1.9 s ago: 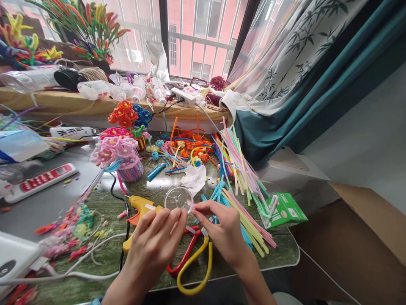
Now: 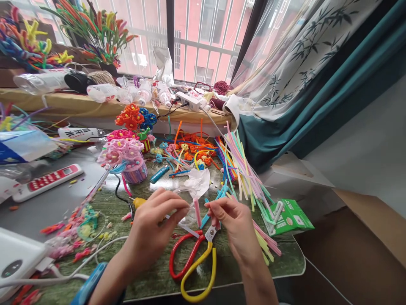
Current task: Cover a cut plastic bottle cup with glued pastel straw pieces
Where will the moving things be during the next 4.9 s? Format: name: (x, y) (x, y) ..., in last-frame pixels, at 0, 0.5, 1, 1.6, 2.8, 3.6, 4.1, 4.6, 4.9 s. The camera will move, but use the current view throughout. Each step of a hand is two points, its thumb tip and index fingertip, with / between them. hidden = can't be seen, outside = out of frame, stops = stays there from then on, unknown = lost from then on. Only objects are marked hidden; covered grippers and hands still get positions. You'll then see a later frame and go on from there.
clear plastic cup with pink strips: (189, 217) (190, 208) (186, 205) stops
left hand: (184, 208)/(189, 213) (192, 193)/(189, 199) (187, 189)/(184, 196) (185, 193)/(180, 199) stops
right hand: (209, 202)/(205, 207) (194, 187)/(197, 200) (187, 196)/(193, 199) (183, 204)/(188, 202) (185, 222)/(187, 203) (186, 205)/(181, 199) (189, 208)/(182, 200) (188, 213)/(183, 199) (188, 216)/(183, 199)

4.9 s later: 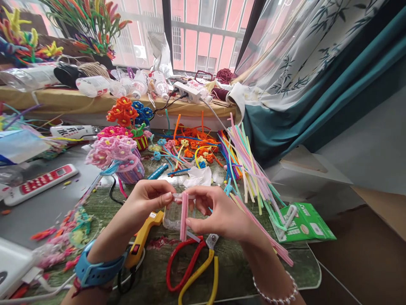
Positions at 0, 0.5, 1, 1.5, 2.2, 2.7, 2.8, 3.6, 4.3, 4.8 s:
clear plastic cup with pink strips: (179, 213) (179, 213) (179, 212) (184, 198) (186, 202) (182, 192) (182, 190) (179, 191) (178, 194) (178, 197)
left hand: (179, 198)/(175, 203) (179, 197)/(176, 202) (178, 196)/(175, 199) (189, 211)/(188, 182) (190, 219)/(191, 181) (182, 206)/(182, 170) (183, 204)/(181, 170) (175, 202)/(180, 166) (176, 203)/(178, 171) (180, 210)/(181, 176)
right hand: (184, 228)/(179, 207) (186, 229)/(177, 206) (183, 231)/(180, 200) (185, 218)/(181, 190) (186, 211)/(178, 188) (179, 209)/(182, 172) (184, 203)/(183, 172) (183, 203)/(176, 176) (182, 207)/(175, 179) (180, 212)/(172, 183)

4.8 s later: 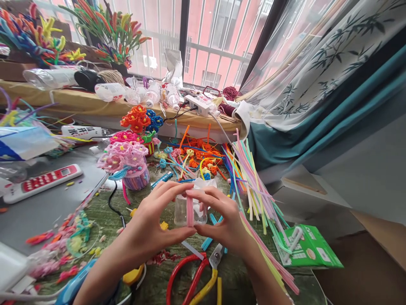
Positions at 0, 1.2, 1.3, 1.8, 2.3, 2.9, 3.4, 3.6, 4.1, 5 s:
clear plastic cup with pink strips: (190, 209) (191, 208) (191, 208) (198, 197) (199, 195) (199, 195) (193, 197) (192, 198) (192, 204) (191, 201)
left hand: (191, 223)/(194, 188) (186, 215)/(195, 193) (185, 214)/(195, 193) (188, 207)/(189, 207) (186, 206)/(188, 207) (189, 207)/(189, 211) (177, 197)/(179, 197) (180, 192)/(179, 187) (187, 195)/(181, 193) (191, 210)/(193, 185)
right hand: (191, 225)/(186, 195) (196, 222)/(200, 186) (196, 221)/(199, 186) (197, 205)/(199, 188) (199, 203)/(197, 189) (201, 202)/(201, 187) (195, 207)/(198, 177) (191, 209)/(194, 180) (197, 212)/(187, 190) (191, 214)/(193, 184)

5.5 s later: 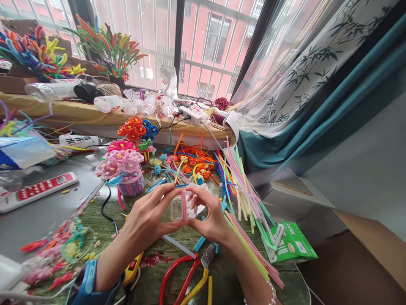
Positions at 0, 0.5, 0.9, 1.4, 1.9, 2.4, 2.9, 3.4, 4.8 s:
clear plastic cup with pink strips: (183, 206) (180, 203) (175, 202) stops
pale yellow straw piece: hidden hidden hidden hidden hidden hidden (244, 241) (172, 262) (179, 201)
left hand: (183, 214)/(181, 192) (153, 220)/(153, 203) (118, 257)/(123, 262) (127, 257)/(130, 258) (149, 257)/(151, 273) (162, 257)/(161, 266) (191, 269)/(192, 265) (170, 268)/(172, 257) (177, 211)/(175, 222)
right hand: (186, 217)/(183, 190) (179, 221)/(181, 202) (183, 206)/(182, 194) (224, 208)/(221, 210) (249, 245)/(244, 248) (248, 243)/(246, 247) (245, 247)/(236, 247) (197, 263)/(196, 258) (183, 196)/(180, 202)

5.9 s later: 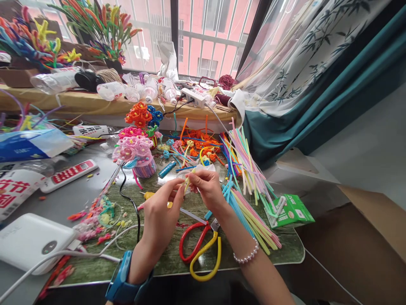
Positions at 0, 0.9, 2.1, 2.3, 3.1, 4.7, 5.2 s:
pale yellow straw piece: (187, 183) (185, 186) (186, 186) (187, 184) (185, 182) (187, 170) (187, 171)
left hand: (186, 190)/(186, 184) (188, 195)/(186, 189) (184, 195)/(184, 198) (183, 192)/(184, 195) (178, 191)/(183, 191) (184, 172)/(182, 176) (184, 172)/(182, 178)

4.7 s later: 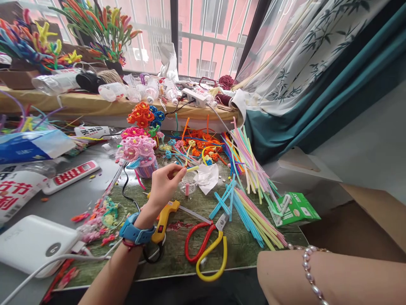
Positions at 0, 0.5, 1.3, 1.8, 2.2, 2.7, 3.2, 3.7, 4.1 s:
pale yellow straw piece: (191, 169) (191, 170) (187, 173) (189, 172) (189, 176) stops
left hand: (188, 171)/(186, 175) (188, 171)/(186, 177) (187, 172)/(185, 178) (185, 170)/(181, 184) (188, 172)/(182, 186) (188, 176)/(185, 187) (187, 177)/(188, 183) (187, 178)/(189, 182) (186, 180)/(187, 188)

